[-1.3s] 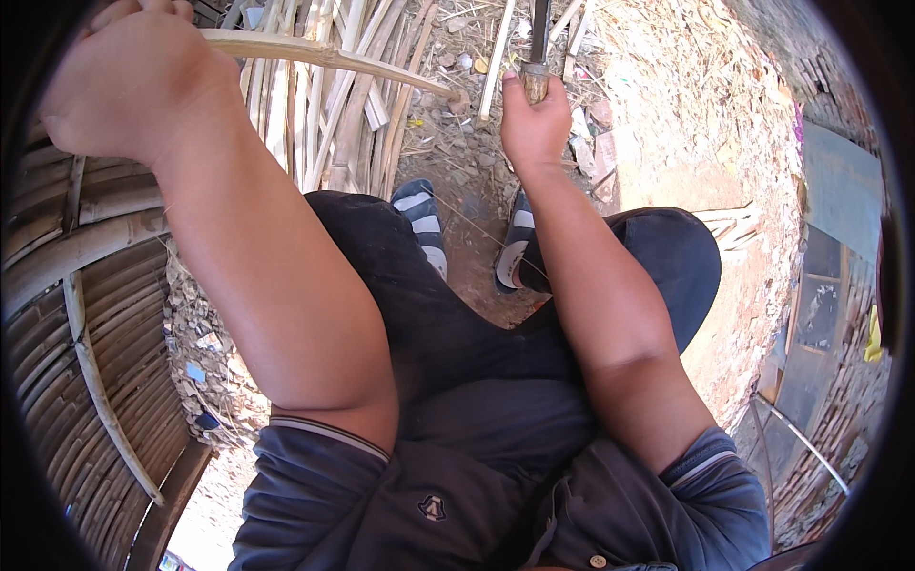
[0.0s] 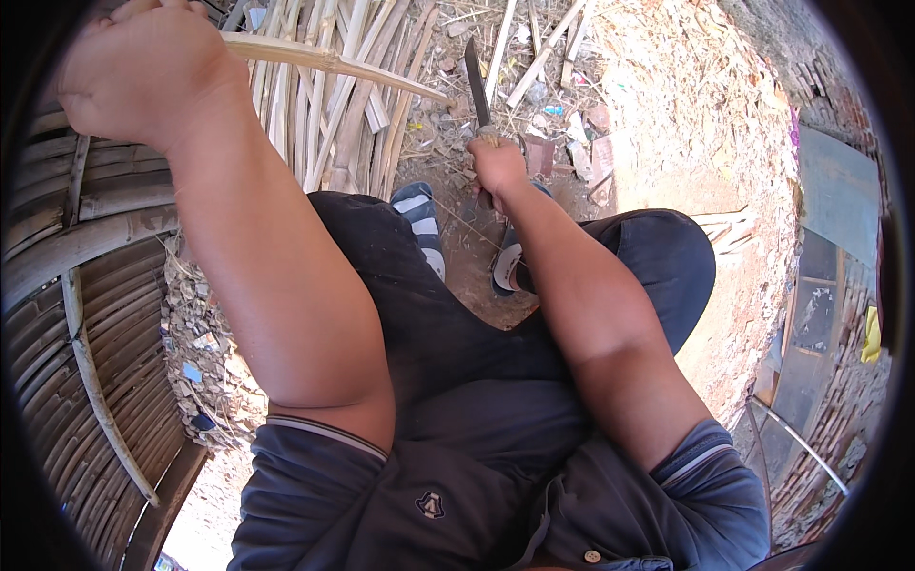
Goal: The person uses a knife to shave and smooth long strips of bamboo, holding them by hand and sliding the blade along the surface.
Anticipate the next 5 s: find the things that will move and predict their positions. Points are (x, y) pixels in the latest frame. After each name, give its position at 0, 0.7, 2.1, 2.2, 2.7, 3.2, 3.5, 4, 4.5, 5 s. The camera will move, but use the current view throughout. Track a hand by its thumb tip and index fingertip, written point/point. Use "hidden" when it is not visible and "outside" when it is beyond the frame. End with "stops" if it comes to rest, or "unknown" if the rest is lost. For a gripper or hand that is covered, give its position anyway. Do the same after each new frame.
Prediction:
long bamboo strip: (297, 53) (319, 54) (306, 55) (306, 56) (306, 55) (306, 53) (304, 53) (299, 55) (300, 60) (304, 69)
dark-bladed knife: (482, 111) (474, 143) (514, 65) (517, 62) (519, 67) (510, 75) (492, 90) (480, 98) (467, 139) (467, 151)
right hand: (469, 143)/(474, 151) (476, 179)/(488, 181) (498, 97)/(508, 97) (499, 94)/(511, 92) (502, 98)/(514, 97) (492, 106)/(508, 105) (480, 121)/(500, 118) (469, 129)/(486, 125) (466, 171)/(470, 177) (474, 178)/(493, 168)

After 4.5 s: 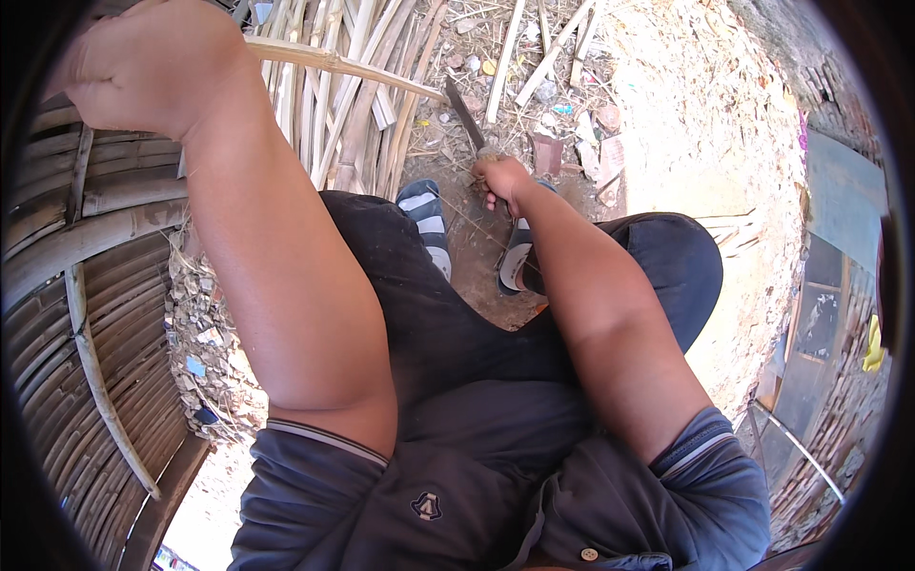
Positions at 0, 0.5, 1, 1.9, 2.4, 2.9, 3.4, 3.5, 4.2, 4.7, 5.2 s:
long bamboo strip: (306, 56) (311, 65) (295, 47) (300, 59) (310, 50) (299, 58) (299, 60) (296, 65) (291, 53) (439, 26) (532, 56)
dark-bladed knife: (476, 137) (476, 149) (479, 116) (485, 123) (517, 70) (478, 128) (477, 141) (478, 139) (519, 86) (696, 70) (614, 169)
left hand: (104, 54)/(123, 37) (108, 57)/(134, 32) (85, 85)/(100, 55) unknown
right hand: (475, 169)/(479, 175) (482, 177)/(502, 167) (472, 150)/(476, 157) (482, 156)/(484, 162) (492, 96)/(503, 97) (476, 159)/(482, 166) (483, 165)/(502, 160) (482, 172)/(499, 169) (495, 105)/(497, 114) (687, 98)/(681, 102) (625, 213)/(627, 201)

